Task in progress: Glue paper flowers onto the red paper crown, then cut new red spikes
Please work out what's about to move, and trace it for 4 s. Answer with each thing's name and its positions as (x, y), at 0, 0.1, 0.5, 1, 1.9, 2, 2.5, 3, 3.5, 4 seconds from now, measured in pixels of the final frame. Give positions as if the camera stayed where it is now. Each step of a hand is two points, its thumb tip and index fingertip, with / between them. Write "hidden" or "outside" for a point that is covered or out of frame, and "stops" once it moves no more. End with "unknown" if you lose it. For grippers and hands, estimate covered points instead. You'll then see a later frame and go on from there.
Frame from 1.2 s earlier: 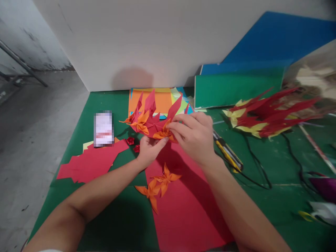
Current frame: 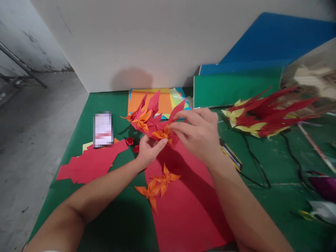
red paper crown: (154, 121) (153, 120) (154, 121) (156, 119) (155, 114) (154, 114) (153, 114) (157, 116) (160, 118) (160, 118)
pink glue gun: hidden hidden hidden (194, 134) (194, 134) (194, 134) (191, 133) (213, 113) (197, 117) (201, 117)
orange paper flower: (164, 134) (163, 133) (161, 134) (155, 127) (135, 115) (131, 115) (129, 115) (134, 117) (139, 118) (140, 118)
left hand: (168, 138)/(162, 132) (167, 137)/(161, 130) (166, 137)/(161, 132) (157, 131)/(151, 125) (157, 129)/(152, 130) (155, 128)/(149, 131) (153, 128)/(146, 133) (158, 131)/(151, 134) (162, 134)/(155, 133) (162, 134)/(156, 134)
right hand: (173, 125)/(169, 128) (173, 127)/(168, 130) (168, 132)/(163, 133) (190, 120)/(177, 112) (190, 120)/(195, 118) (190, 128)/(198, 128) (189, 141)/(197, 135) (203, 128)/(210, 127) (195, 129)/(200, 122) (198, 126)/(200, 124)

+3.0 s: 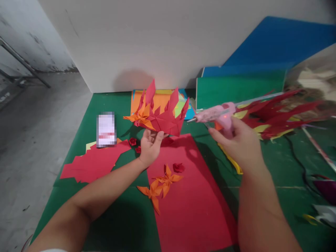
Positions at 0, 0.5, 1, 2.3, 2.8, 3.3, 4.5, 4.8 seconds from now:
pink glue gun: (218, 114) (203, 118) (207, 118) (216, 117) (207, 122) (214, 119) (223, 118) (217, 118)
right hand: (208, 129)/(214, 128) (200, 129)/(205, 123) (203, 127)/(205, 125) (213, 127)/(213, 124) (209, 128)/(207, 126) (214, 128)/(212, 125) (210, 127)/(219, 120) (204, 126)/(218, 116)

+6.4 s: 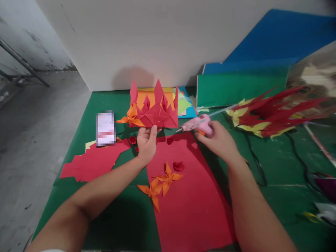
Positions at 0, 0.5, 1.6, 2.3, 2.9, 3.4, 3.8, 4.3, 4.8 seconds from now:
red paper crown: (155, 111) (156, 112) (157, 113) (157, 113) (161, 113) (162, 115) stops
pink glue gun: (199, 125) (194, 131) stops
orange paper flower: (168, 177) (168, 177) (167, 180) (165, 174) (168, 127) (167, 127) (167, 127) stops
orange paper flower: (131, 118) (132, 117) (132, 117) (133, 117) (139, 115) (140, 116) (141, 118) (143, 120) (143, 121)
left hand: (156, 124)/(152, 129) (158, 125)/(154, 129) (159, 125)/(154, 130) (159, 124)/(154, 130) (163, 130)/(156, 134) (167, 133)/(158, 130) (169, 131)/(158, 135) (171, 132)/(162, 133) (170, 133)/(163, 134)
right hand: (194, 132)/(203, 127) (179, 159)/(179, 161) (169, 168)/(163, 177) (164, 165)/(164, 171) (175, 119)/(170, 123) (173, 120)/(170, 124) (173, 122)/(169, 125) stops

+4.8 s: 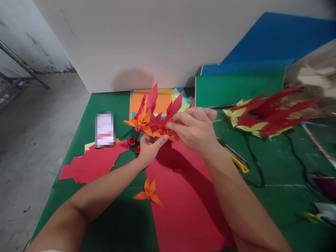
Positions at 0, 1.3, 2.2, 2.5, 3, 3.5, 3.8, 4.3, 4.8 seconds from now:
orange paper flower: (166, 131) (168, 132) (168, 131) (167, 132) (165, 130) (165, 131) (166, 130) (162, 130) (160, 127)
orange paper flower: (141, 122) (144, 121) (144, 120) (144, 120) (139, 119) (139, 120) (139, 120) (136, 115) (138, 115)
left hand: (168, 134)/(161, 135) (170, 134)/(164, 135) (170, 134)/(162, 138) (169, 134)/(163, 136) (167, 132)/(160, 136) (166, 132)/(161, 135) (167, 132)/(162, 135) (175, 137)/(167, 136) (172, 135)/(165, 132)
right hand: (169, 124)/(167, 126) (174, 124)/(169, 126) (175, 123)/(170, 124) (173, 126)/(168, 128) (181, 117)/(176, 118) (174, 120)/(179, 116) (174, 120)/(178, 116) (172, 118)/(175, 115) (167, 122)/(169, 117)

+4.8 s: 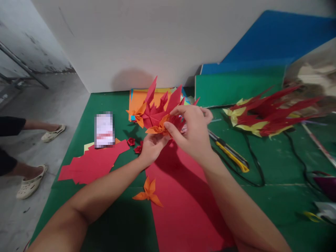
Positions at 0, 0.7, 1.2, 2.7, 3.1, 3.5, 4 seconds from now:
red paper crown: (161, 115) (165, 118) (163, 118) (155, 119) (157, 115) stops
pink glue gun: (185, 129) (185, 129) (185, 129) (185, 129) (192, 130) (193, 131) (230, 116)
orange paper flower: (160, 127) (167, 132) (166, 132) (148, 133) (142, 124) (139, 123) (138, 123)
orange paper flower: (138, 115) (144, 118) (143, 119) (130, 125) (132, 118) hidden hidden
left hand: (172, 135)/(165, 132) (177, 143)/(172, 135) (169, 135)/(164, 133) (168, 136)/(162, 138) (162, 128)/(155, 131) (159, 129)/(151, 127) (163, 132)/(151, 124)
right hand: (167, 122)/(169, 116) (171, 125)/(179, 110) (172, 126)/(180, 115) (159, 129)/(162, 116) (199, 133)/(198, 133) (198, 139)/(194, 135) (233, 129)/(234, 117)

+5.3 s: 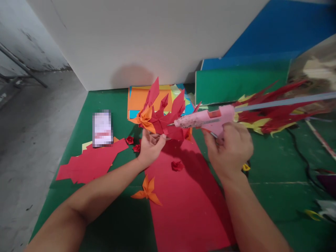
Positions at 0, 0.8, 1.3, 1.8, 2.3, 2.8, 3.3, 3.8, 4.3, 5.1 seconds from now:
red paper crown: (165, 118) (165, 117) (166, 119) (165, 118) (166, 119) (167, 118) (166, 118) (163, 117) (156, 114) (154, 113)
pink glue gun: (209, 119) (210, 121) (223, 119) (216, 123) (223, 119) (214, 123) (236, 122) (218, 121) (218, 115) (201, 128)
orange paper flower: (143, 119) (143, 119) (143, 119) (143, 119) (144, 120) (144, 119) (143, 119) (140, 117) (131, 119) (129, 116)
left hand: (170, 134)/(156, 128) (166, 133)/(152, 131) (168, 135)/(153, 134) (168, 133)/(152, 131) (169, 135)/(153, 132) (169, 135)/(154, 133) (168, 133)/(152, 131) (163, 131)/(147, 130) (154, 128)/(147, 128) (153, 125)/(140, 128)
right hand: (203, 130)/(207, 126) (204, 130)/(211, 129) (217, 131)/(222, 125) (204, 130)/(218, 134) (214, 129)/(220, 124) (208, 132)/(214, 129) (207, 130)/(234, 124) (202, 131)/(217, 129) (212, 125)/(224, 118) (199, 133)/(206, 129)

